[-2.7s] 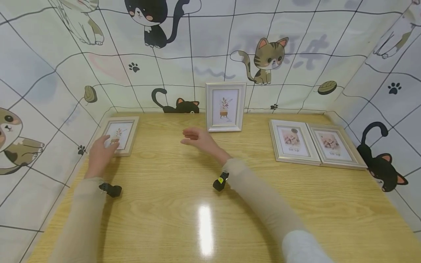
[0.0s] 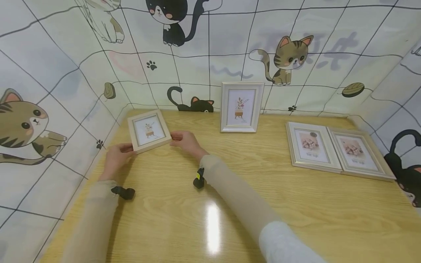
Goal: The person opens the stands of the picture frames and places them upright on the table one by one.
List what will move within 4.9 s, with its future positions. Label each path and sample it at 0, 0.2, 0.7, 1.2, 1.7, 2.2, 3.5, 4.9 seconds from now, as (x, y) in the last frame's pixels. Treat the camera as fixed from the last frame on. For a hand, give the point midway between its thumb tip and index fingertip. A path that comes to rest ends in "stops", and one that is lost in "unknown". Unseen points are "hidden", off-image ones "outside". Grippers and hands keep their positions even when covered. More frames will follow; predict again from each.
light wooden picture frame with potted plant print: (149, 130) (150, 130) (151, 131) (153, 131) (152, 123) (159, 116) (189, 119) (191, 119)
left hand: (137, 148) (137, 148) (137, 146) (137, 145) (138, 141) (144, 138) (174, 137) (179, 139)
right hand: (172, 138) (172, 138) (173, 136) (175, 136) (177, 134) (184, 131) (211, 130) (215, 125)

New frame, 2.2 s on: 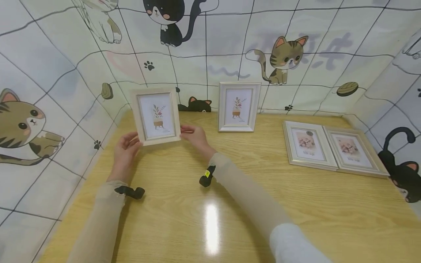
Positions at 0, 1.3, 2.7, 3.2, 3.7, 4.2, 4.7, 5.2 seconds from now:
light wooden picture frame with potted plant print: (157, 116) (187, 119) (189, 119) (190, 118) (193, 118) (194, 118) stops
left hand: (142, 138) (172, 137) (177, 138) (179, 140) (182, 141) (183, 142) (185, 143) (188, 130)
right hand: (182, 131) (209, 130) (213, 125) (198, 118) (183, 119) (183, 120) (186, 121) (192, 124)

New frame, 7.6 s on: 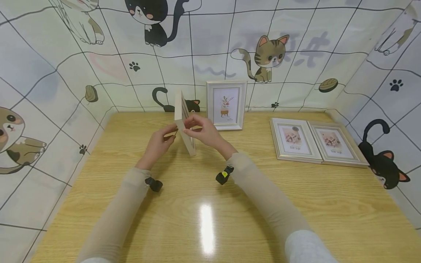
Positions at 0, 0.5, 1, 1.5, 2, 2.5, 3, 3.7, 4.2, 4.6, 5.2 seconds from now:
left hand: (179, 131) (177, 130) (179, 130) (182, 134) (187, 141) (191, 146) stops
right hand: (186, 127) (186, 127) (188, 127) (190, 127) (190, 126) (190, 126) (191, 127) (192, 127) (200, 117) (197, 120) (194, 117)

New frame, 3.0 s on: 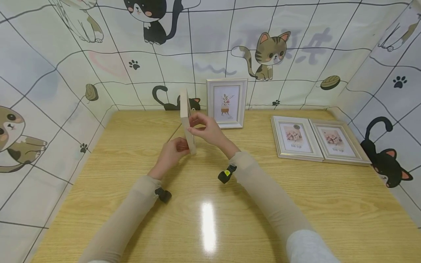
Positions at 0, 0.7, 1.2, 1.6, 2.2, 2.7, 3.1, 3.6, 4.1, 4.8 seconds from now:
light wooden picture frame with potted plant print: (188, 121) (189, 121) (190, 121) (189, 120) (188, 120) (179, 116) (180, 105) (178, 101) (178, 102) (181, 107)
left hand: (192, 148) (192, 148) (193, 148) (193, 149) (193, 148) (175, 140) (164, 126) (167, 117) (170, 115) (172, 119)
right hand: (191, 125) (192, 125) (200, 116) (198, 119) (194, 116) (195, 112) (199, 111) (198, 109) (197, 112) (197, 119)

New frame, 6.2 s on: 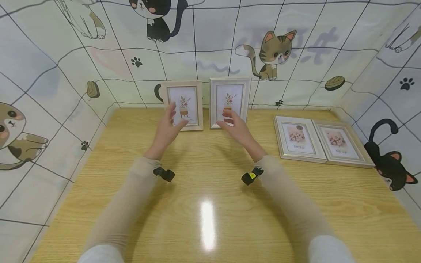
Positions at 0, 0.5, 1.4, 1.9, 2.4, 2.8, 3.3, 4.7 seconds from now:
left hand: (183, 111) (203, 118) (231, 130) (247, 137) (266, 147) (277, 151) (280, 154) (278, 151)
right hand: (223, 116) (246, 117) (296, 131) (319, 141) (327, 148) (325, 153) (325, 155) (319, 154)

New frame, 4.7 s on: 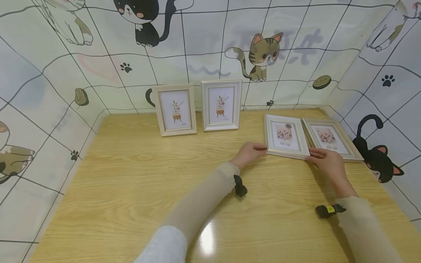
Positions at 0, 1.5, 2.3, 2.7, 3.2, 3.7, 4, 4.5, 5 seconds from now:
white picture frame with pink flower print: (285, 136) (282, 136) (282, 126) (280, 123) (275, 121) stops
left hand: (271, 151) (268, 147) (263, 144) (260, 142) (256, 142) (255, 145) stops
right hand: (310, 152) (311, 151) (304, 150) (301, 145) (294, 139) (290, 136) (288, 134) (286, 133) (287, 131)

